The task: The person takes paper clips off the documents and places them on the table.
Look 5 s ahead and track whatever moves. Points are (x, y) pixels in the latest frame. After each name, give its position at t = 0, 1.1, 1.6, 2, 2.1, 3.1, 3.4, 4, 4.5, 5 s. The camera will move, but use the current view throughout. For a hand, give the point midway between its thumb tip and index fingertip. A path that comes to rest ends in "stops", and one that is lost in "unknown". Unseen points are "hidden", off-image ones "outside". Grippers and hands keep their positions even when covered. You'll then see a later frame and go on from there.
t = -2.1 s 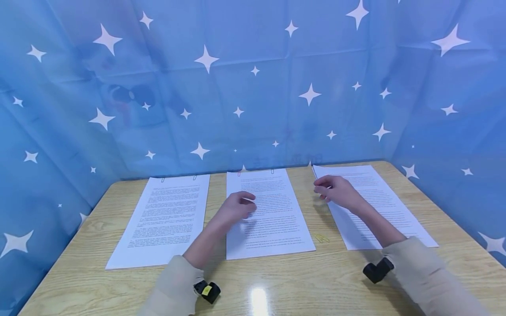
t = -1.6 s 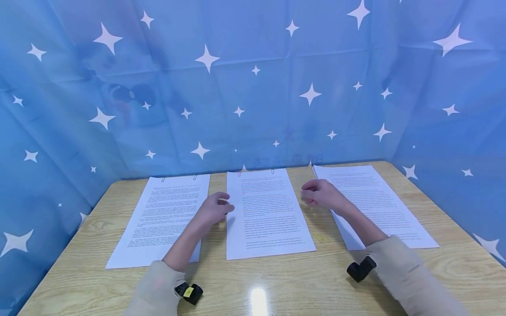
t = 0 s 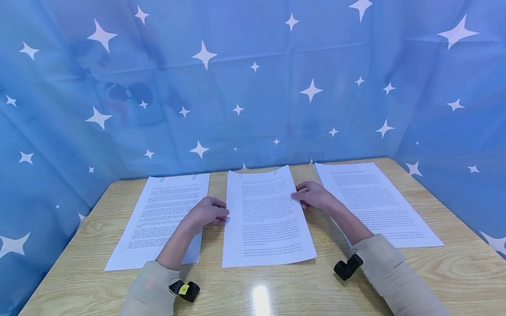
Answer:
white printed document: (265, 214) (265, 203) (263, 204) (260, 205) (258, 206) (252, 213) (252, 217) (253, 224) stops
green paper clip: (275, 172) (269, 148) (271, 144) (271, 143) (271, 144) (277, 152) (282, 159) (292, 174) (294, 176) (297, 172)
pink paper clip: (240, 176) (231, 161) (227, 153) (224, 148) (223, 148) (222, 156) (227, 159) (236, 166) stops
left hand: (233, 210) (235, 207) (234, 196) (230, 198) (229, 199) (223, 202) (224, 204) (226, 207) stops
right hand: (300, 192) (298, 180) (298, 179) (298, 183) (297, 185) (299, 182) (304, 174) (305, 174) (304, 175) (308, 171)

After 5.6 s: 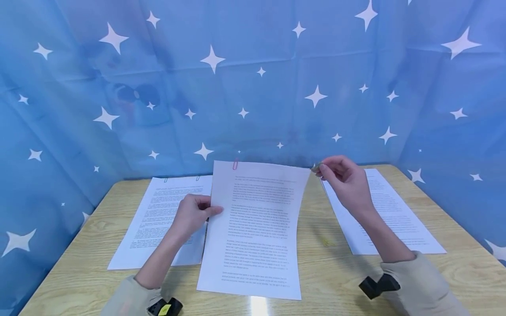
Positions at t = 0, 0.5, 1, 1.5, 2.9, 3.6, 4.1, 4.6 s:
green paper clip: (315, 168) (317, 182) (320, 199) (328, 217) (336, 242) stops
right hand: (327, 168) (326, 182) (325, 199) (335, 217) (342, 239) (337, 216) (324, 198) (310, 183)

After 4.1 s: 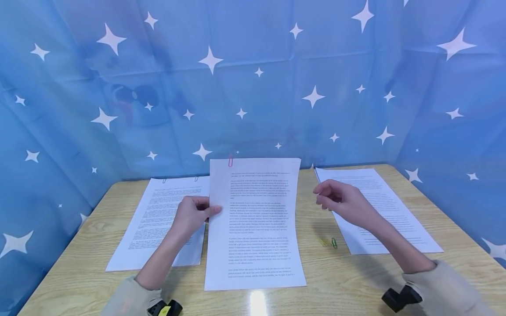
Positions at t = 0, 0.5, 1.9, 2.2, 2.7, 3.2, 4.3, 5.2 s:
pink paper clip: (231, 162) (232, 162) (238, 165) (239, 165) (242, 171) (242, 171) (257, 174) (290, 194)
right hand: (322, 198) (308, 183) (258, 166) (250, 165) (249, 170) (250, 171) (264, 171) (296, 192)

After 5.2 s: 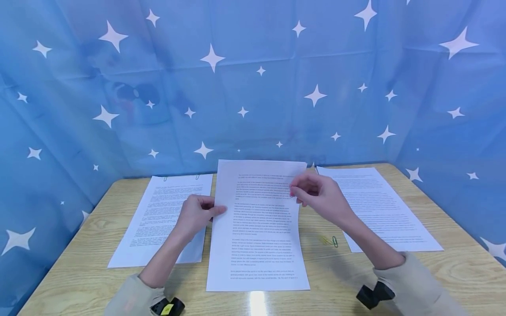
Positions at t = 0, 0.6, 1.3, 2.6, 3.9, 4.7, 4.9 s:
white printed document: (257, 223) (258, 222) (257, 222) (256, 222) (258, 219) (263, 217) (265, 216)
pink paper clip: (292, 192) (312, 209) (325, 231) (337, 250) stops
right hand: (298, 191) (317, 206) (330, 229) (344, 236) (309, 204) (310, 202) (311, 201)

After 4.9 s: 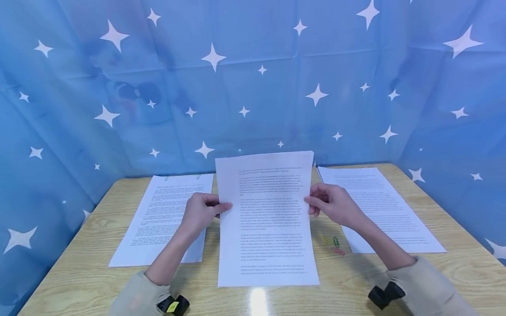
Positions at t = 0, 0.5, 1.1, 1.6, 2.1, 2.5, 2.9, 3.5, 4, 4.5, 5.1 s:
white printed document: (266, 216) (269, 210) (272, 207) (273, 209) (273, 210) stops
left hand: (236, 205) (239, 199) (241, 198) (243, 200) (244, 200) (240, 197) (238, 196) (220, 199) (201, 204) (177, 205) (146, 208)
right hand: (312, 201) (311, 195) (308, 193) (307, 196) (306, 195) (306, 193) (306, 191) (285, 186) (258, 194) (234, 204) (219, 207)

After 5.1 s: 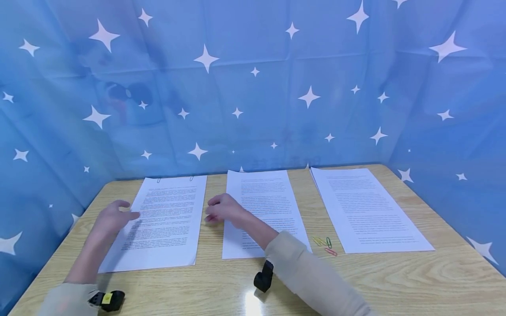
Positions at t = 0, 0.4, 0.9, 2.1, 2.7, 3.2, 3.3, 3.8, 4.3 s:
white printed document: (161, 219) (161, 223) (159, 227) (169, 217) (187, 210) (209, 206) (214, 205) (239, 202) (251, 204)
right hand: (213, 209) (210, 209) (205, 211) (214, 203) (233, 195) (254, 191) (259, 191) (284, 190) (293, 186)

